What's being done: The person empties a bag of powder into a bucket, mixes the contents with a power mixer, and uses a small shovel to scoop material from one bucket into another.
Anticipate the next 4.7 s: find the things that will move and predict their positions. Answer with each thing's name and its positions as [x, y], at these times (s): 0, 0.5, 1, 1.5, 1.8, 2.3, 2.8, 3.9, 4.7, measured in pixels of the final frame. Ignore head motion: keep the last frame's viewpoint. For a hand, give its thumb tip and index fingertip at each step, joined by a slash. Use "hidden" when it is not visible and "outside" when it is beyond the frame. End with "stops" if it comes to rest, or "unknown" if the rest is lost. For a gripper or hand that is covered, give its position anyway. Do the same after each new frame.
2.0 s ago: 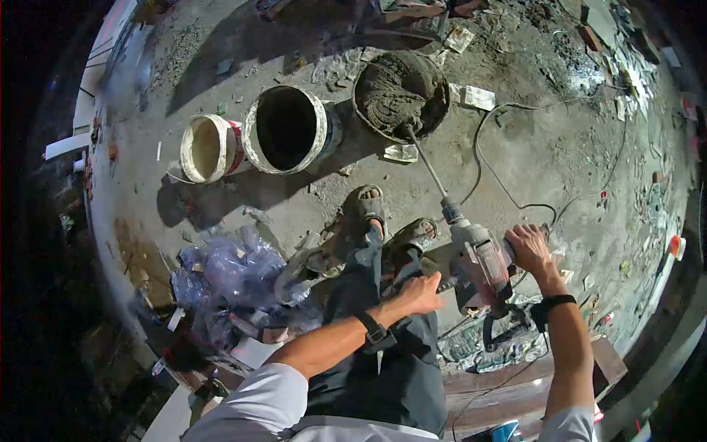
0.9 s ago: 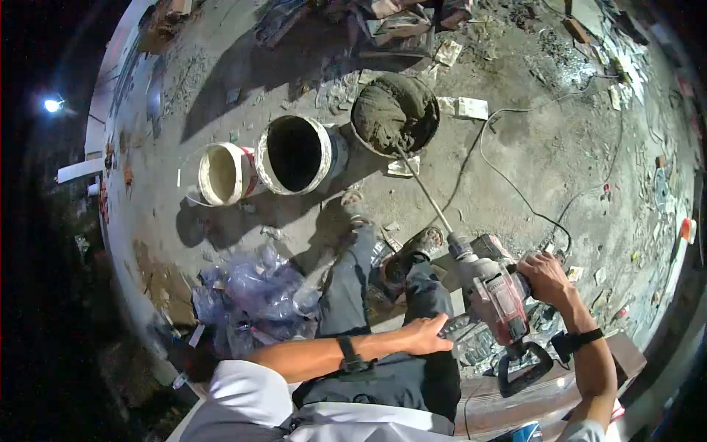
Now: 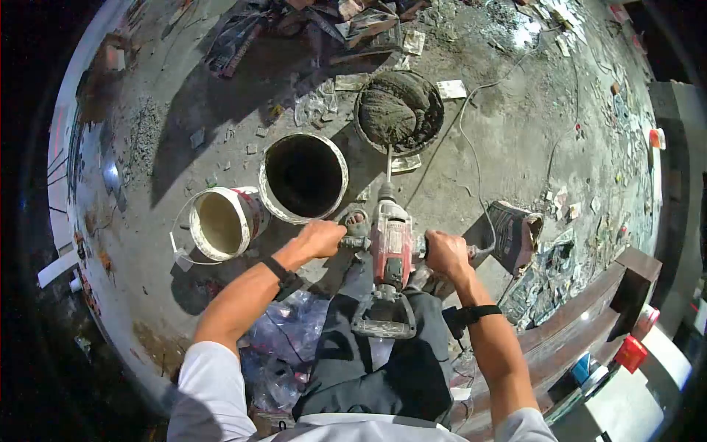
red and grey power mixer: [392, 245] [392, 271] [382, 286] [389, 297] [395, 302] [423, 301] [442, 290] [553, 153] [560, 147]
left hand: [331, 243]/[333, 238] [343, 272]/[344, 267] [337, 280]/[340, 276] [341, 291]/[344, 288] [345, 297]/[348, 292] [355, 310]/[360, 300] [358, 312]/[361, 296] [532, 241]/[510, 229] [534, 231]/[516, 215]
right hand: [434, 250]/[433, 241] [430, 273]/[431, 270] [421, 290]/[421, 285] [428, 302]/[429, 296] [436, 308]/[437, 303] [474, 303]/[476, 300] [510, 286]/[508, 278] [595, 112]/[589, 110] [597, 105]/[589, 102]

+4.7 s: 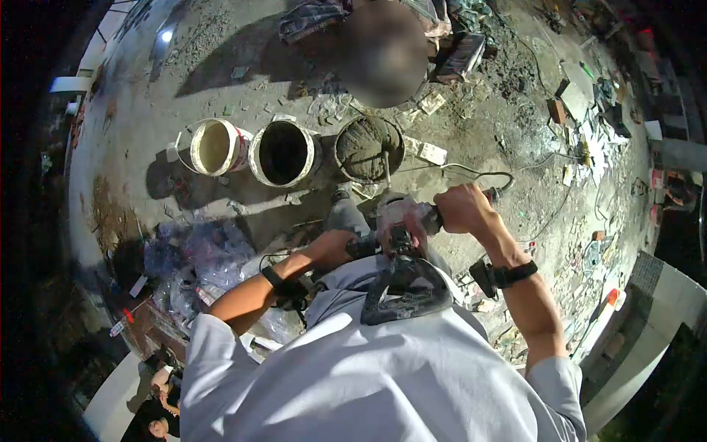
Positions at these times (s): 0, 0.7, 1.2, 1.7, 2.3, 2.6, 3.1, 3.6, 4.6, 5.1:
red and grey power mixer: [401, 225] [383, 233] [373, 230] [365, 215] [359, 195] [359, 184] [358, 176] [360, 180] [372, 193] [370, 208]
left hand: [355, 261]/[354, 248] [336, 266]/[337, 253] [323, 261]/[328, 251] [321, 258]/[324, 242] [316, 235]/[313, 227] [314, 227]/[314, 213] [310, 215]/[314, 204] [313, 217]/[317, 204] [318, 219]/[324, 205] [323, 226]/[328, 216]
right hand: [453, 216]/[451, 212] [435, 226]/[432, 221] [425, 223]/[423, 218] [415, 202]/[412, 196] [409, 179]/[408, 176] [410, 166]/[407, 163] [408, 157]/[406, 154] [412, 162]/[412, 157] [424, 182]/[424, 177] [423, 196]/[424, 193]

